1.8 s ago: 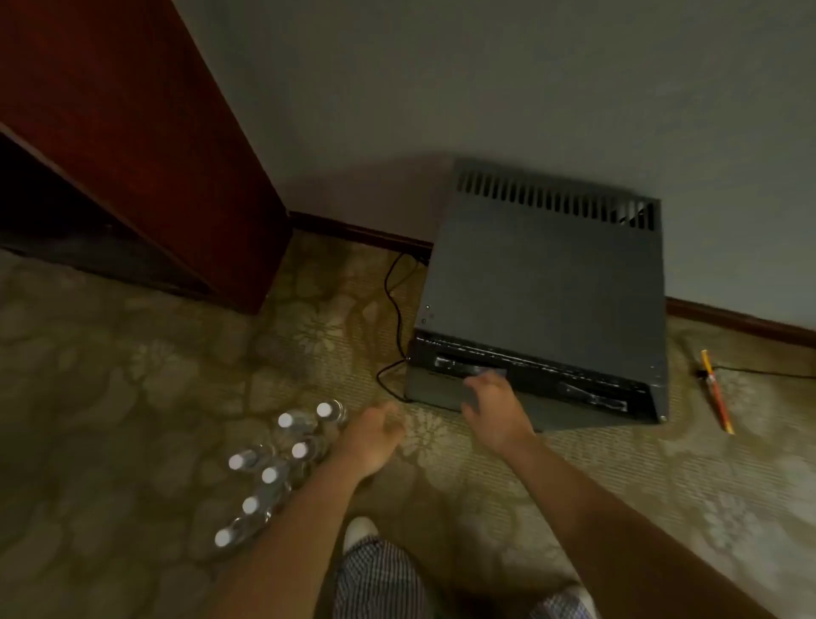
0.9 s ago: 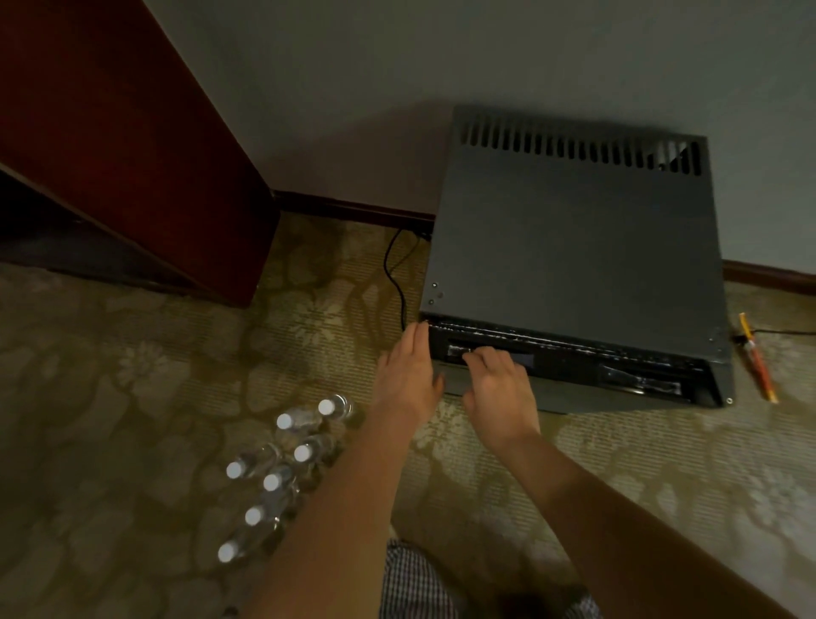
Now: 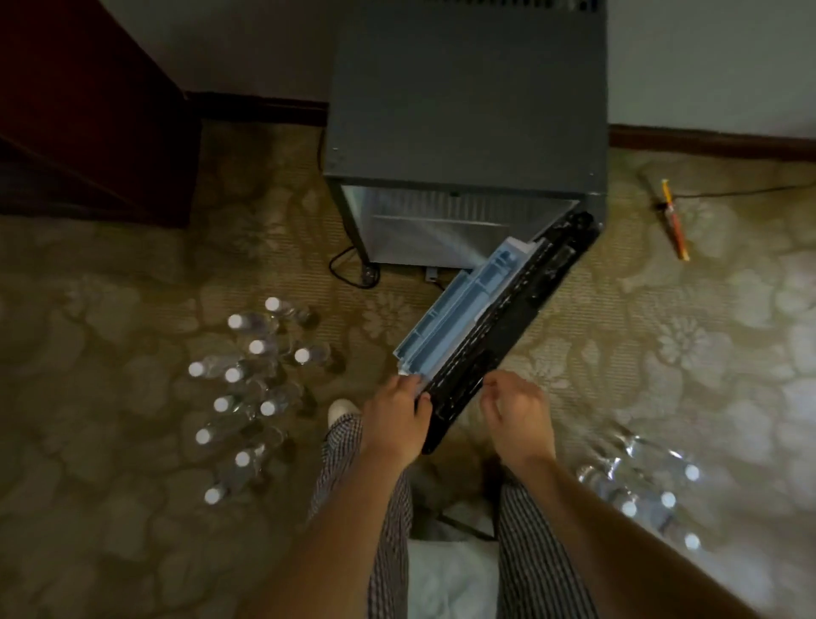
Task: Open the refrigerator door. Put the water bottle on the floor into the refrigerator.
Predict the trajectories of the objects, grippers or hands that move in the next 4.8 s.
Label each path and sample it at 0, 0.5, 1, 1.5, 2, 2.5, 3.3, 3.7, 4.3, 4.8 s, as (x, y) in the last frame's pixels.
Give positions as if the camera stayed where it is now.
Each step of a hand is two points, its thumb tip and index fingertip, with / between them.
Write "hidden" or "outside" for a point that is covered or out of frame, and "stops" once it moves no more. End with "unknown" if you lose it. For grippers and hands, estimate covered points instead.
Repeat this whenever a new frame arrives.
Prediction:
black mini refrigerator door: (497, 325) (535, 358) (617, 358) (657, 327) (570, 277) stops
left hand: (425, 384)/(424, 374) (541, 403)/(537, 407) (666, 416)/(669, 404) (676, 334)/(661, 340) (487, 258)/(481, 273) (352, 264)/(347, 271) (280, 322)/(274, 310) (244, 397)/(241, 379) (312, 387)/(303, 364) (321, 374)/(298, 348)
right hand: (488, 390)/(481, 384) (583, 403)/(581, 389) (691, 375)/(698, 366) (731, 320)/(748, 302) (522, 239)/(513, 236) (388, 248)/(386, 241) (311, 315)/(312, 305) (263, 385)/(261, 365) (300, 366)/(301, 354) (296, 361)/(300, 349)

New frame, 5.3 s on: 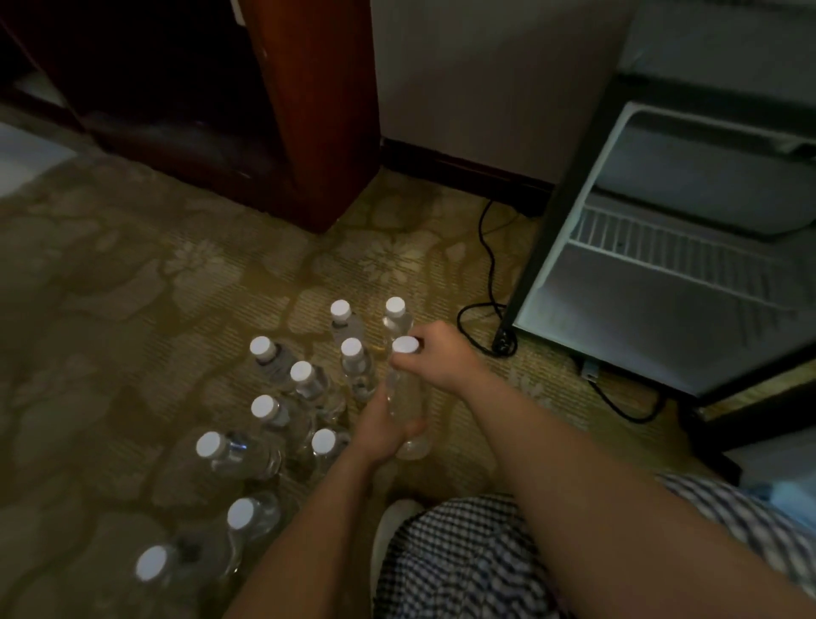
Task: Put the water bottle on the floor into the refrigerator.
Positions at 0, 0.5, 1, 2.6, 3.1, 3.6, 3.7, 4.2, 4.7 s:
clear water bottle with white cap: (408, 400) (492, 319) (797, 216) (581, 260) (584, 246) (586, 233) (586, 233) (586, 233) hidden
left hand: (427, 421)/(411, 377) (521, 356)/(496, 304) outside (571, 296)/(558, 268) unknown
right hand: (392, 360)/(407, 366) (484, 272)/(505, 266) outside (581, 261)/(592, 248) unknown

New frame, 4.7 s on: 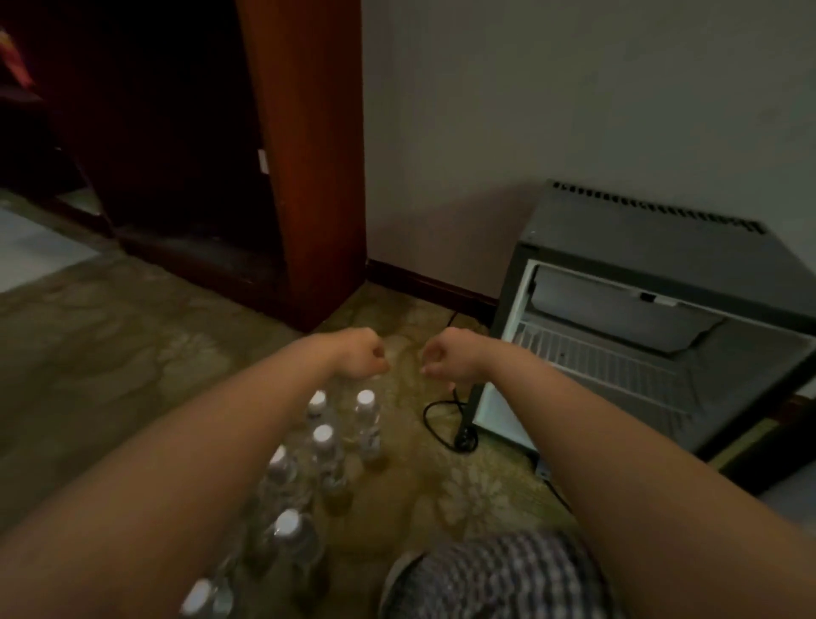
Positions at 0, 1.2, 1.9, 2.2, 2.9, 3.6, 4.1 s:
clear water bottle with white cap: (300, 544) (275, 546) (273, 566) (263, 564) (345, 477) (600, 356) (602, 341)
left hand: (392, 363)/(383, 362) (287, 574)/(283, 532) (294, 595)/(283, 541) (293, 592)/(275, 539) (371, 481)/(360, 448) (579, 383)/(567, 353) (587, 370)/(569, 356)
right hand: (419, 370)/(419, 367) (278, 538)/(289, 521) (285, 536)/(289, 527) (267, 509)/(281, 511) (333, 392)/(339, 382) (562, 318)/(560, 302) (569, 330)/(579, 307)

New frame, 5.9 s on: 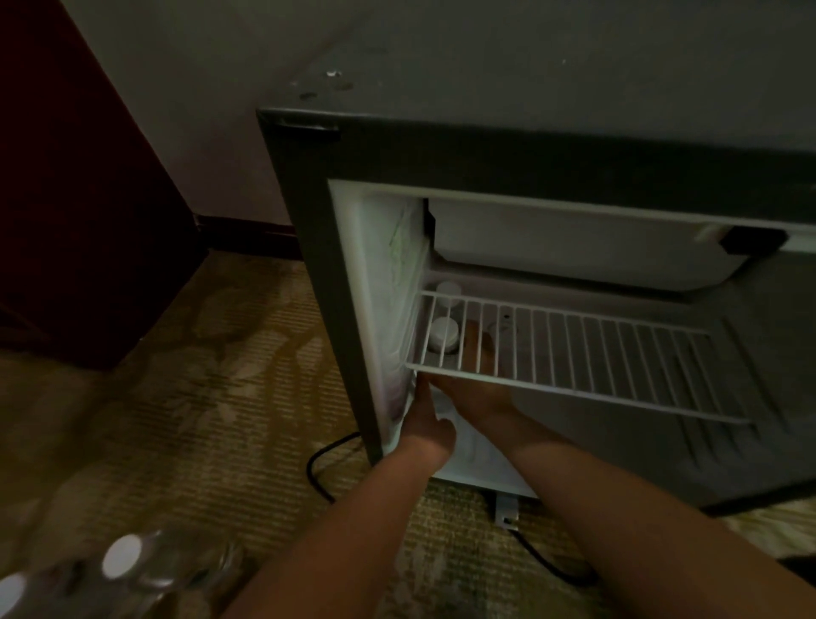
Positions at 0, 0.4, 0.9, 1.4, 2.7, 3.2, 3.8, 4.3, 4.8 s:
left hand: (440, 415)/(423, 364) (442, 440)/(428, 412) (395, 476)/(378, 472) outside outside outside outside unknown
right hand: (427, 367)/(459, 322) (446, 400)/(464, 371) (431, 459)/(440, 454) outside outside outside unknown

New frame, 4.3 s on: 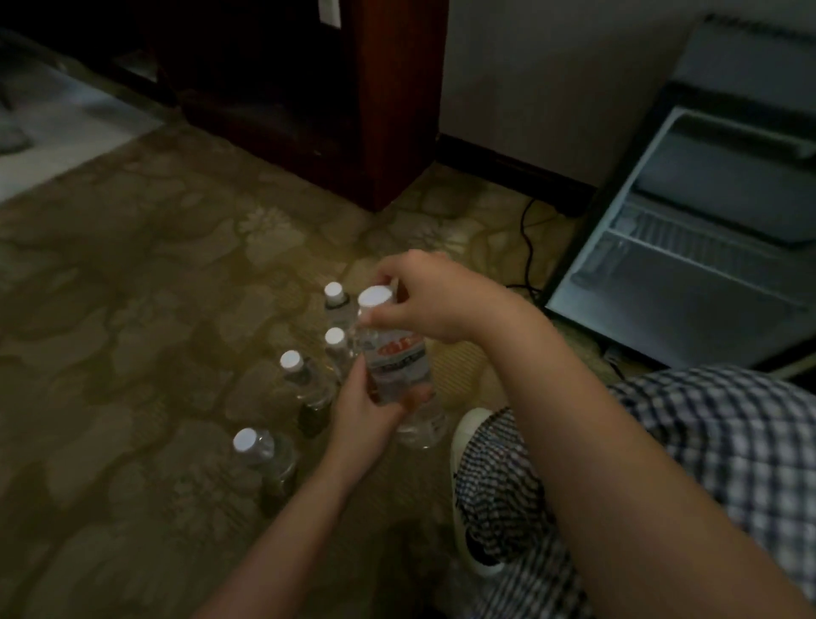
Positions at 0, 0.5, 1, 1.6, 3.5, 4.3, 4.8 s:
clear water bottle with white cap: (400, 368) (580, 225) (800, 163) (745, 268) hidden (647, 247) (647, 247)
left hand: (431, 388)/(406, 339) (613, 260)/(593, 198) outside (767, 285)/(769, 254) unknown
right hand: (352, 312)/(368, 300) (605, 171)/(602, 120) outside (756, 205)/(772, 232) unknown

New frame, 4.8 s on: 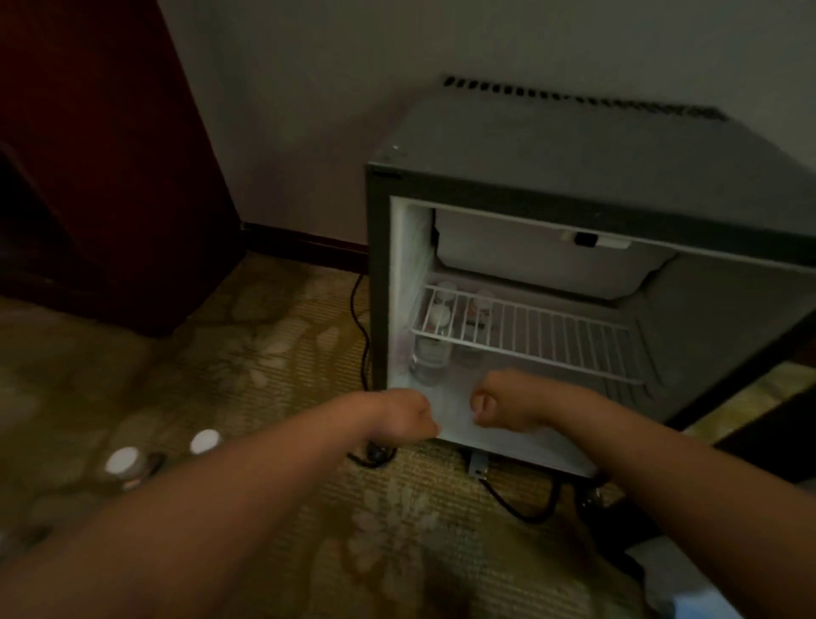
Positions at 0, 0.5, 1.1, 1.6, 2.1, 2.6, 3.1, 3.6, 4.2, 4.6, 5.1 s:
clear water bottle with white cap: hidden hidden outside outside outside outside outside outside (563, 405) (511, 409) (476, 396)
left hand: (440, 422)/(426, 425) (127, 537)/(142, 520) outside outside outside outside outside outside/(267, 518) (580, 390)/(528, 365) (490, 407)/(489, 402) (464, 419)/(460, 389)
right hand: (472, 418)/(479, 416) (194, 491)/(232, 467) outside outside outside outside outside (70, 489)/(166, 442) (512, 324)/(555, 321) (482, 375)/(493, 364) (466, 385)/(473, 364)

